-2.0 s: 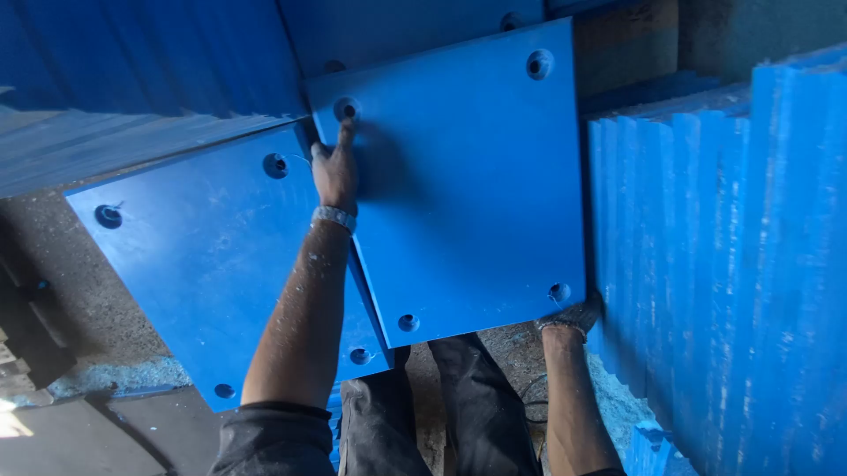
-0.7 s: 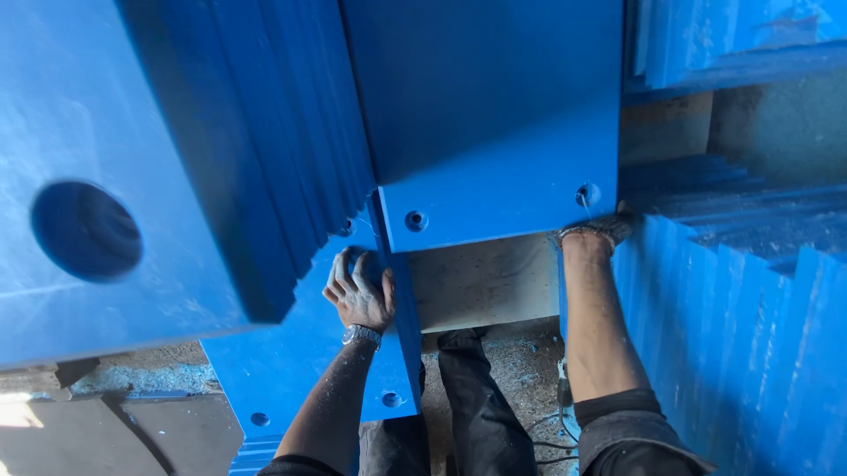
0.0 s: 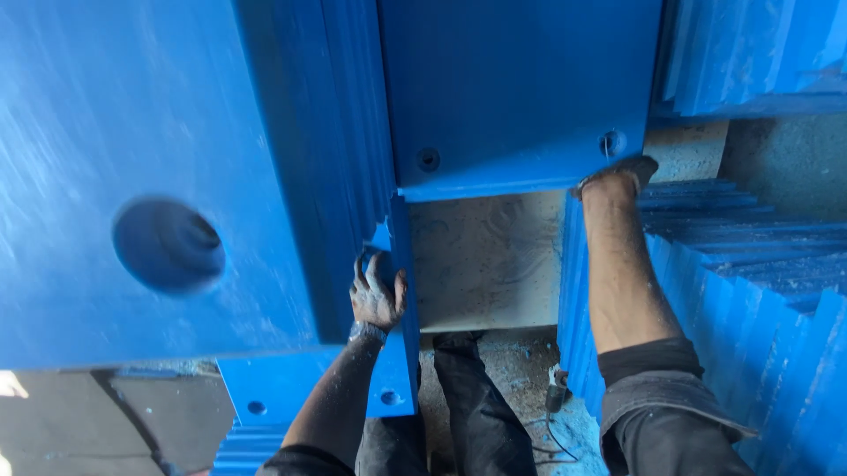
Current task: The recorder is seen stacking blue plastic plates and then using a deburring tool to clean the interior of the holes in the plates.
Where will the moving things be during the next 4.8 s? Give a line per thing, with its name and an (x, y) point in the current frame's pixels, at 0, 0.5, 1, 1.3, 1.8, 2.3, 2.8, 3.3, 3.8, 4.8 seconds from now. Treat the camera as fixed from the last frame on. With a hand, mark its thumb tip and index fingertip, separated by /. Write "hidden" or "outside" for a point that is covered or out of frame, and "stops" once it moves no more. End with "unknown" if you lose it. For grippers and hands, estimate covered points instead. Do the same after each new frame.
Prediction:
blue plastic plate with four holes: (520, 73) (520, 99) (527, 104) (521, 100) (526, 101) (531, 120) hidden hidden hidden (483, 126)
blue plastic plate with four holes: (302, 368) (302, 368) (302, 368) (302, 368) (302, 368) (302, 368) (293, 309) (307, 320) (359, 359) (391, 338)
left hand: (402, 277)/(373, 252) (400, 265)/(378, 243) (403, 269)/(380, 246) (399, 269)/(377, 247) (402, 261)/(382, 238) (403, 256)/(380, 234) (249, 340)/(214, 341) (284, 374)/(265, 377) (338, 405)/(312, 397) (303, 246)/(294, 245)
right hand: (655, 132)/(615, 100) (552, 144)/(518, 146) (553, 129)/(518, 125) (463, 189)/(464, 192) (429, 181)/(433, 138) (427, 169)/(439, 126) (430, 367)/(427, 364) (459, 365)/(447, 355) (518, 381)/(494, 357) (469, 376)/(460, 366)

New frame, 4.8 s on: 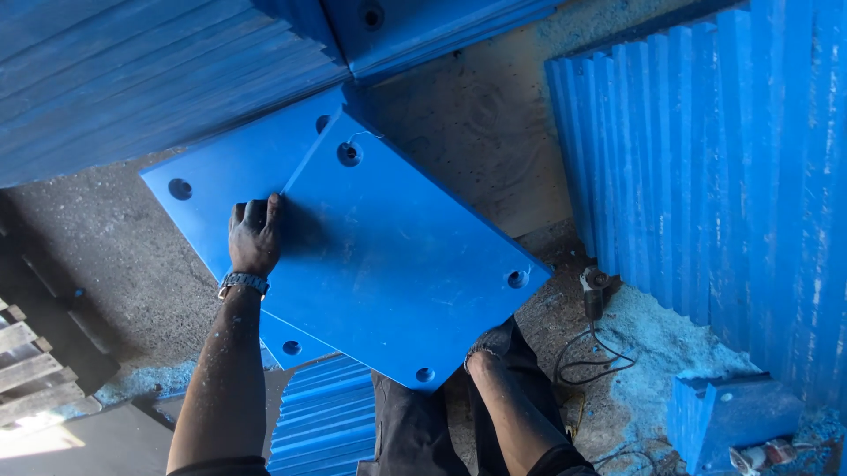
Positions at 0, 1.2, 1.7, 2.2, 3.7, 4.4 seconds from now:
blue plastic plate with four holes: (384, 251) (472, 231) (511, 144) (498, 113) outside outside
left hand: (274, 199)/(268, 206) (385, 190)/(355, 200) outside/(420, 53) outside (365, 201)/(347, 196) (373, 196)/(348, 189)
right hand: (491, 296)/(480, 292) (534, 297)/(542, 292) (539, 235)/(567, 223) (556, 212)/(577, 213) (524, 26)/(475, 57) outside

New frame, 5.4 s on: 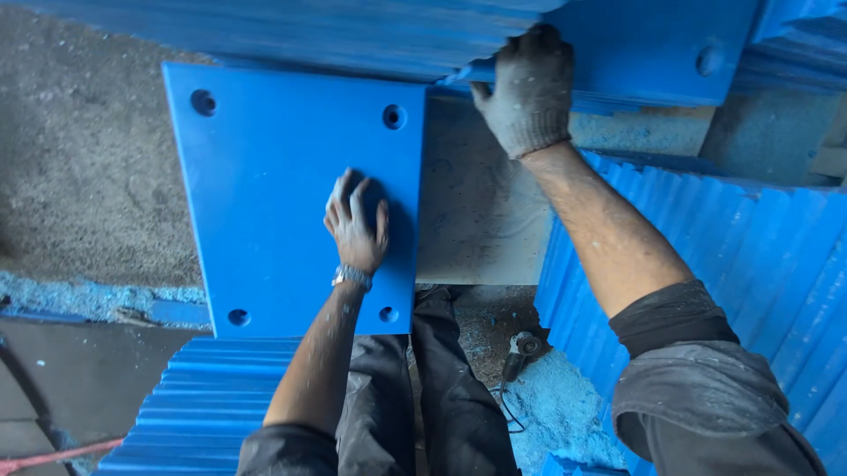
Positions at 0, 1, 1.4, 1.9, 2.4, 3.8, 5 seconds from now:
blue plastic plate with four holes: (629, 37) (612, 55) (612, 55) (612, 55) (612, 55) hidden hidden
blue plastic plate with four holes: (302, 209) (339, 239) (335, 239) (382, 312) (619, 324) (759, 158) (717, 24)
left hand: (381, 203)/(364, 179) (320, 345)/(309, 347) (278, 317)/(307, 308) (276, 378)/(296, 368) (385, 314)/(386, 285) (449, 190)/(416, 203) (409, 356)/(408, 364)
right hand: (471, 85)/(510, 52) (489, 271)/(492, 271) (482, 237)/(476, 232) (527, 278)/(512, 265) (658, 302)/(632, 274) (616, 275)/(590, 269) (688, 52)/(661, 62)

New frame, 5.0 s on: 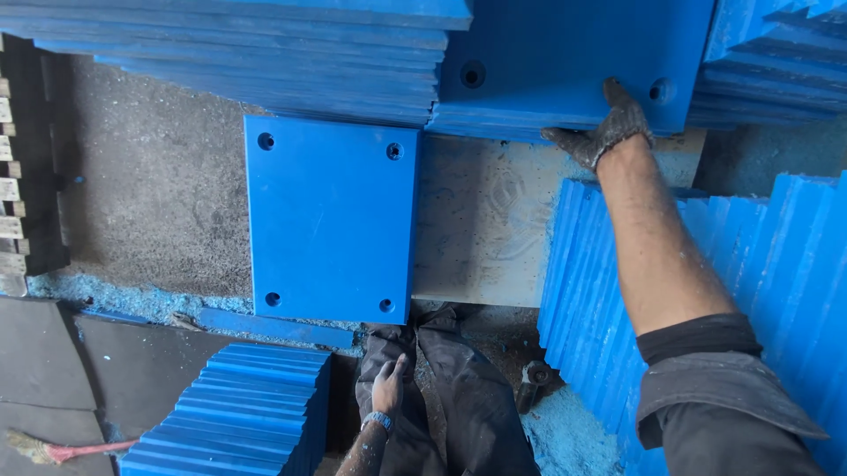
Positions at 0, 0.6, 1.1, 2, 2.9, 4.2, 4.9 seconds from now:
blue plastic plate with four holes: (572, 46) (571, 82) (570, 78) hidden hidden outside outside
blue plastic plate with four holes: (331, 222) (331, 222) (331, 222) (356, 212) (378, 271) (544, 198) (554, 196)
left hand: (401, 356)/(403, 366) (403, 359)/(400, 365) (386, 343)/(387, 350) (306, 303)/(302, 307) (309, 338)/(319, 329) (416, 245)/(414, 262) (417, 235)/(415, 253)
right hand: (613, 78)/(605, 89) (503, 103)/(523, 69) (485, 105)/(501, 79) (452, 245)/(461, 248) (491, 251)/(496, 249) (650, 292)/(639, 250) (635, 337)/(616, 322)

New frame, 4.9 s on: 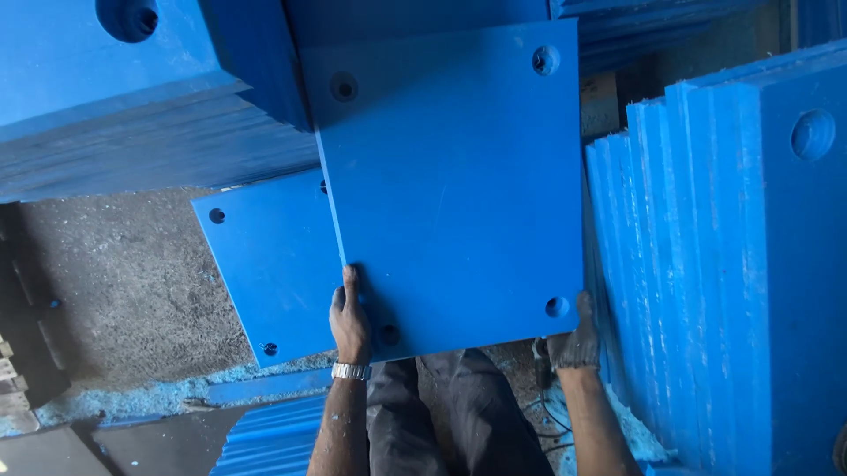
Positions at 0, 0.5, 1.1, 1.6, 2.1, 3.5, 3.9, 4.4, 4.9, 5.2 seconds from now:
blue plastic plate with four holes: (457, 196) (452, 188) (456, 192) (452, 199) (458, 194) (449, 101) (441, 102) (436, 94) (445, 78) (434, 50)
left hand: (347, 273)/(361, 287) (345, 275)/(347, 288) (358, 285)/(364, 299) (355, 293)/(348, 303) (389, 320)/(354, 330) (350, 195)/(352, 198) (348, 156)/(349, 174) (379, 206)/(349, 222) (376, 186)/(348, 204) (369, 152)/(350, 168)
right hand: (587, 296)/(571, 287) (591, 301)/(569, 287) (594, 297)/(565, 284) (600, 306)/(578, 287) (596, 308)/(572, 288) (534, 240)/(521, 242) (543, 180)/(514, 173) (552, 187)/(515, 177) (534, 189)/(509, 182) (533, 157)/(506, 154)

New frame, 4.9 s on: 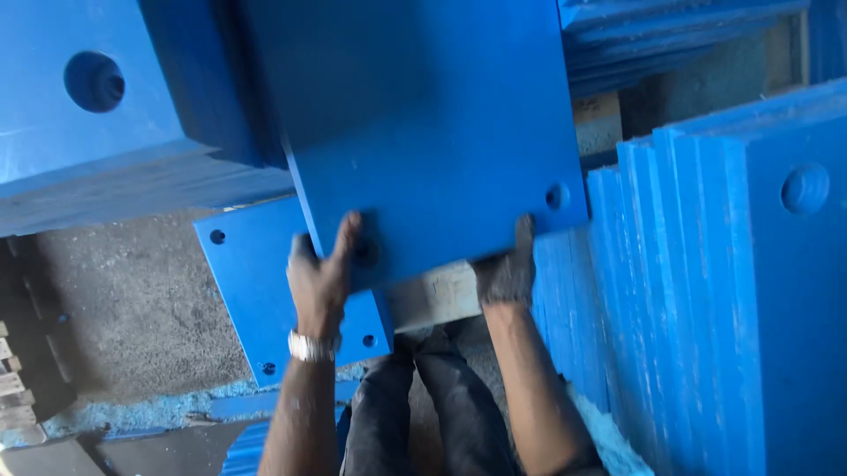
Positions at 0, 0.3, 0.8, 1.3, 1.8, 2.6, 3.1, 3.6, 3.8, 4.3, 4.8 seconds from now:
blue plastic plate with four holes: (426, 112) (425, 79) (440, 80) (434, 55) (439, 52) outside stops
left hand: (359, 220)/(334, 234) (354, 182)/(340, 193) (342, 181)/(339, 194) (359, 148)/(378, 166) (350, 114)/(354, 125) (367, 438)/(368, 444) (350, 378)/(356, 375) (424, 132)/(438, 122) outside outside outside
right hand: (527, 214)/(501, 205) (525, 180)/(500, 175) (513, 162)/(480, 167) (490, 115)/(461, 138) (478, 84)/(467, 108) (445, 369)/(457, 375) (416, 305)/(414, 303) (480, 146)/(506, 109) (445, 67)/(458, 29) (437, 65)/(454, 6) (434, 65)/(457, 4)

